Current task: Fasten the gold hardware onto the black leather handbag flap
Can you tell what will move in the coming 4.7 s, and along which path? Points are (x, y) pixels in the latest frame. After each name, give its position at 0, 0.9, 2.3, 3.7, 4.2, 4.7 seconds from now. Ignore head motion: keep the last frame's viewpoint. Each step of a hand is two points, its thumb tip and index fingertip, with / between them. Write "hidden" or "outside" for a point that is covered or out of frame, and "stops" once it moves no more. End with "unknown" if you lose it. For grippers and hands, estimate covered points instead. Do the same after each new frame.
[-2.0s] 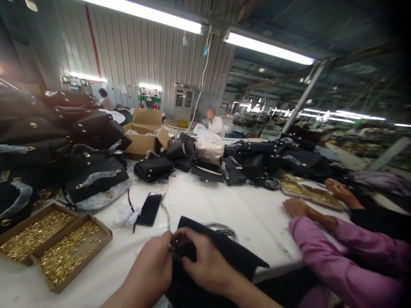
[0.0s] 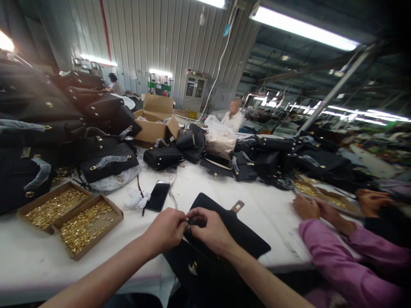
black leather handbag: (215, 253) (213, 253) (220, 253) (219, 246) (220, 245) (218, 238)

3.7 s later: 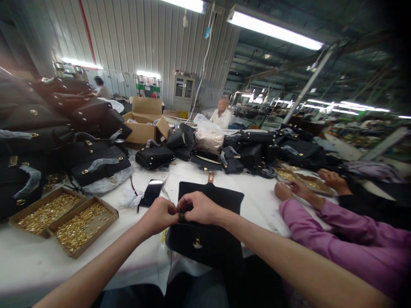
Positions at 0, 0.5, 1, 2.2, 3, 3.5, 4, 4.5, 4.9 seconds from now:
black leather handbag: (207, 228) (208, 228) (206, 222) (207, 226) (207, 232) (207, 237) (204, 241) (202, 236) (200, 236)
small gold hardware piece: (180, 216) (183, 215) (184, 211) (181, 214) (180, 217) (178, 221) (173, 224) (172, 219) (173, 219)
left hand: (179, 218)/(174, 223) (181, 217)/(179, 222) (182, 212)/(178, 217) (181, 215)/(177, 222) (178, 218)/(176, 225) (174, 223)/(173, 229) (171, 222)/(169, 229) stops
right hand: (188, 218)/(178, 211) (188, 215)/(181, 209) (188, 213)/(181, 206) (188, 215)/(181, 205) (187, 216)/(180, 209) (187, 223)/(181, 219) (183, 226)/(174, 220) (180, 220)/(172, 216) (179, 219)/(173, 216)

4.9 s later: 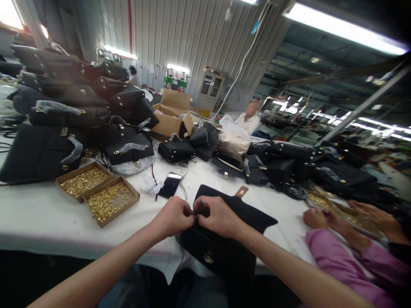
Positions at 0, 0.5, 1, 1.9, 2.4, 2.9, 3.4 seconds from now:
black leather handbag: (223, 241) (222, 241) (222, 238) (220, 235) (218, 234) (217, 229) (215, 228)
small gold hardware piece: (195, 216) (193, 220) (197, 216) (192, 215) (194, 212) stops
left hand: (192, 219)/(192, 223) (190, 222)/(189, 227) (193, 217)/(192, 220) (189, 215)/(186, 221) (190, 213)/(188, 217) (189, 209)/(190, 211) (187, 212)/(185, 214)
right hand: (201, 218)/(195, 213) (201, 220)/(193, 216) (201, 216)/(196, 213) (198, 216)/(193, 213) (197, 214)/(195, 209) (196, 209)/(193, 204) (194, 210)/(189, 206)

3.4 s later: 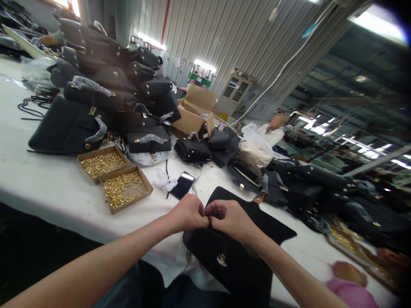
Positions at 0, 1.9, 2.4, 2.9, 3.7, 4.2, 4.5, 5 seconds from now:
black leather handbag: (234, 248) hidden hidden (252, 266) (240, 253) stops
small gold hardware piece: (209, 221) hidden hidden hidden (219, 230) stops

